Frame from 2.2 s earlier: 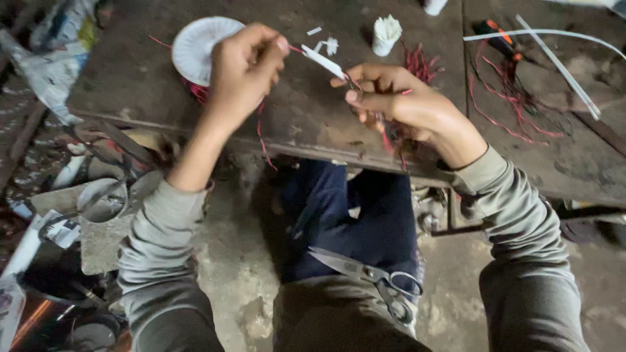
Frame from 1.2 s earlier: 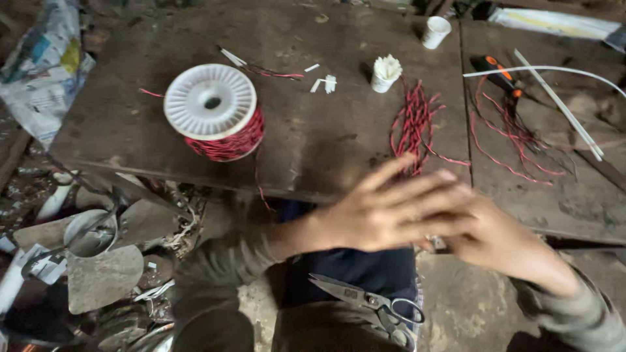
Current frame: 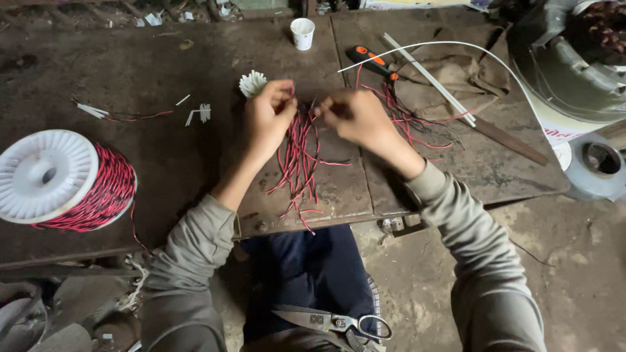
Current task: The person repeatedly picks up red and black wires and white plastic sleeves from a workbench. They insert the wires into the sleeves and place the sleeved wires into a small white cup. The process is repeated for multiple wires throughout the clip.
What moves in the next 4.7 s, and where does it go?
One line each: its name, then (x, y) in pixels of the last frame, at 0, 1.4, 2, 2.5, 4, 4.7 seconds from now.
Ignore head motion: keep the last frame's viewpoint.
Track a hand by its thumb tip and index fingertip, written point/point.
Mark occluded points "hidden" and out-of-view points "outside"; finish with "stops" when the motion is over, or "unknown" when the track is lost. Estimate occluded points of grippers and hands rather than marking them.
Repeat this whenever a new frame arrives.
red and black twisted wire: (305, 110) (243, 70) (229, 64) (243, 82) (242, 96) (239, 106)
short white plastic sleeve: hidden hidden hidden (263, 80) (263, 68) (259, 52)
left hand: (294, 100)/(291, 84) (239, 50)/(243, 47) (226, 48)/(228, 35) (245, 61)/(248, 48) (256, 68)/(258, 55) (249, 69)/(248, 55)
right hand: (325, 114)/(322, 111) (344, 98)/(342, 95) (272, 84)/(263, 75) (274, 74)/(275, 70) (275, 57)/(274, 52) (303, 75)/(298, 64)

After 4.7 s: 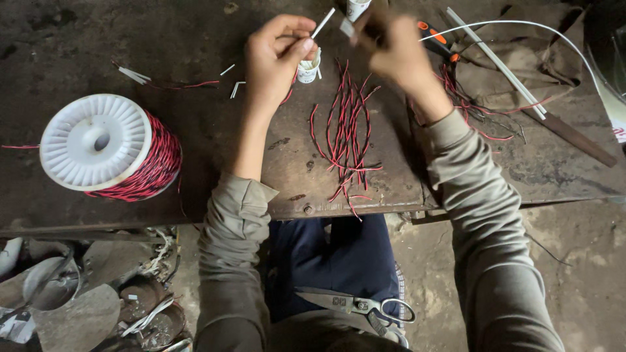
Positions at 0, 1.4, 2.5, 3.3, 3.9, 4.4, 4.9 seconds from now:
red and black twisted wire: (292, 83) (317, 66) (293, 60) (332, 78) (299, 148) (299, 131) (299, 131)
short white plastic sleeve: (323, 23) (345, 35) (286, 4) (305, 14) (303, 102) stops
short white plastic sleeve: (347, 28) (354, 36) (295, 5) (318, 16) (307, 103) stops
short white plastic sleeve: (319, 71) (319, 71) (319, 71) (323, 75) (326, 77) (353, 52) (387, 21)
left hand: (309, 42)/(309, 26) (329, 54)/(333, 27) (289, 25)/(288, 3) (317, 33)/(323, 12) (310, 114)/(306, 117) (356, 91)/(353, 86) (413, 96)/(404, 93)
right hand: (362, 53)/(359, 39) (343, 46)/(348, 36) (327, 62)/(328, 55) (328, 52)/(318, 59) (336, 80)/(344, 69) unknown

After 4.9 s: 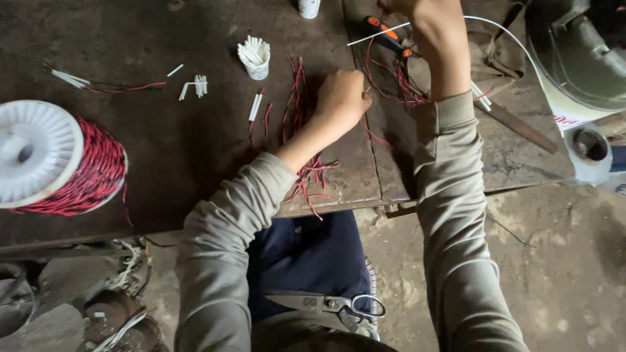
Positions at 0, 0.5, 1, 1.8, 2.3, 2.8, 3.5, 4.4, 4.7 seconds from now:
single red wire: (368, 122) (345, 75) (336, 78) (324, 14) (328, 96) (336, 265) (309, 202) (315, 102) (317, 80)
short white plastic sleeve: (331, 21) outside outside outside (305, 62) (320, 297) (292, 211) (302, 64) (304, 35)
left hand: (368, 96)/(359, 93) (346, 22)/(346, 21) (341, 19)/(339, 19) outside (348, 59)/(352, 37) (267, 336)/(300, 323) (288, 233)/(296, 241) (283, 69)/(286, 56) (270, 46)/(271, 38)
right hand: (390, 4)/(382, 0) outside outside (326, 17)/(328, 24) (350, 41)/(352, 31) (310, 268)/(301, 243) (269, 171)/(275, 169) (304, 90)/(292, 71) (311, 45)/(303, 48)

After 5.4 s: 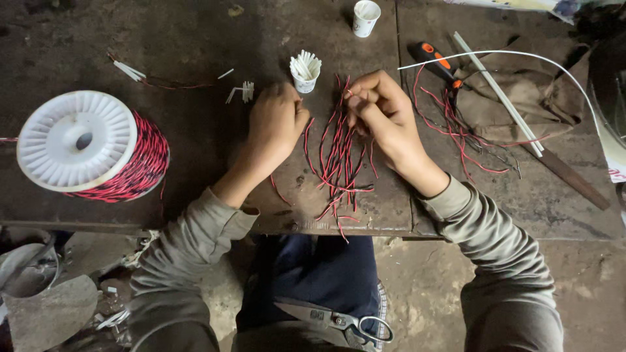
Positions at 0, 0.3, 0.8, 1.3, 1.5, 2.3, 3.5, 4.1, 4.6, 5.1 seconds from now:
red and black twisted wire: (273, 179) (281, 168) (326, 250) (336, 280) (327, 280) (347, 291) (348, 125) (392, 130) (403, 187) (410, 226)
single red wire: (368, 137) (375, 141) (386, 155) (390, 162) (390, 166) (392, 165) (447, 23) (445, 33) (433, 92) (421, 148)
short white plastic sleeve: hidden hidden hidden hidden hidden outside hidden (381, 81) hidden hidden
short white plastic sleeve: hidden hidden hidden hidden hidden outside hidden (387, 77) hidden hidden
left hand: (301, 102)/(295, 98) (310, 96)/(317, 88) outside/(378, 342) outside outside outside outside outside (427, 263)/(462, 237) (446, 256)/(434, 295)
right hand: (355, 99)/(353, 96) (358, 100)/(356, 96) (369, 102)/(367, 98) (369, 104)/(368, 101) (369, 107)/(367, 104) (378, 102)/(377, 98) (379, 49)/(389, 19) (387, 59)/(385, 40) (436, 184)/(434, 189) outside

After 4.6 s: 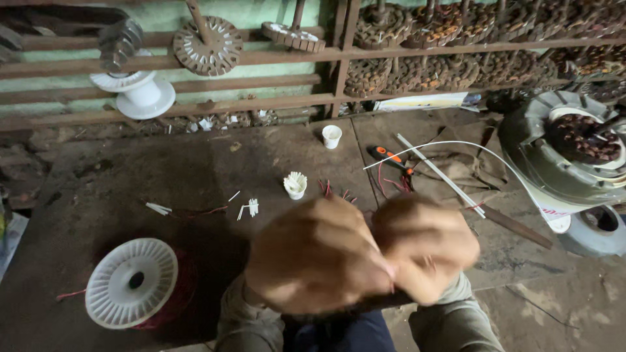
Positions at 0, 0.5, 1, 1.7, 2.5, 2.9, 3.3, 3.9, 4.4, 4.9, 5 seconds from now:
red and black twisted wire: (374, 250) (391, 275) (399, 285) (407, 293) (404, 282) (405, 288) (404, 244) (403, 190) (368, 213) (381, 213) (383, 213)
single red wire: (375, 197) (378, 230) (384, 235) (388, 240) (392, 230) (388, 256) (393, 214) (400, 155) (354, 244) (366, 229) (370, 231)
left hand: (379, 299)/(388, 284) (405, 295)/(405, 321) (415, 303)/(412, 326) (408, 344)/outside (427, 330)/(433, 351) outside outside (358, 181)/(354, 170) (356, 179)/(356, 162) (369, 184)/(368, 169) (369, 184)/(368, 170)
right hand: (386, 254)/(389, 255) outside outside outside (489, 342)/(459, 340) outside outside (404, 184)/(388, 155) (379, 184)/(399, 173) (386, 184)/(394, 178) (386, 185)/(393, 179)

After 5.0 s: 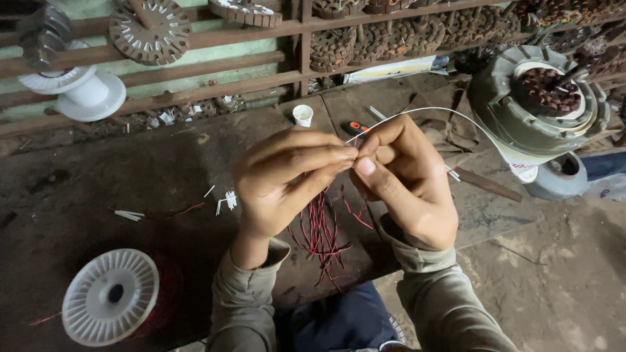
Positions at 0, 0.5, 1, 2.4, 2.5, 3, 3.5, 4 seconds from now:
red and black twisted wire: (364, 191) (336, 204) (388, 206) (414, 169) (407, 165) (387, 161) (399, 166) (413, 191)
single red wire: (352, 210) (361, 195) (352, 199) (380, 159) (379, 157) (373, 157) (371, 157) (375, 149)
short white plastic sleeve: hidden hidden (361, 182) (398, 160) (396, 158) (387, 159) (384, 159) (395, 153)
short white plastic sleeve: hidden hidden (365, 182) (400, 158) (399, 157) (393, 157) (387, 158) (398, 152)
left hand: (347, 163)/(344, 149) (342, 166)/(341, 154) (338, 163)/(336, 152) (346, 151)/(348, 142) (348, 149)/(356, 139) (361, 179)/(357, 155) (356, 164)/(345, 151) (359, 169)/(346, 137)
right hand: (364, 162)/(371, 155) (358, 165)/(357, 160) (354, 163)/(342, 152) (383, 168)/(384, 153) (379, 166)/(389, 158) (381, 172)/(374, 162) (367, 166)/(375, 161) (382, 158)/(382, 148)

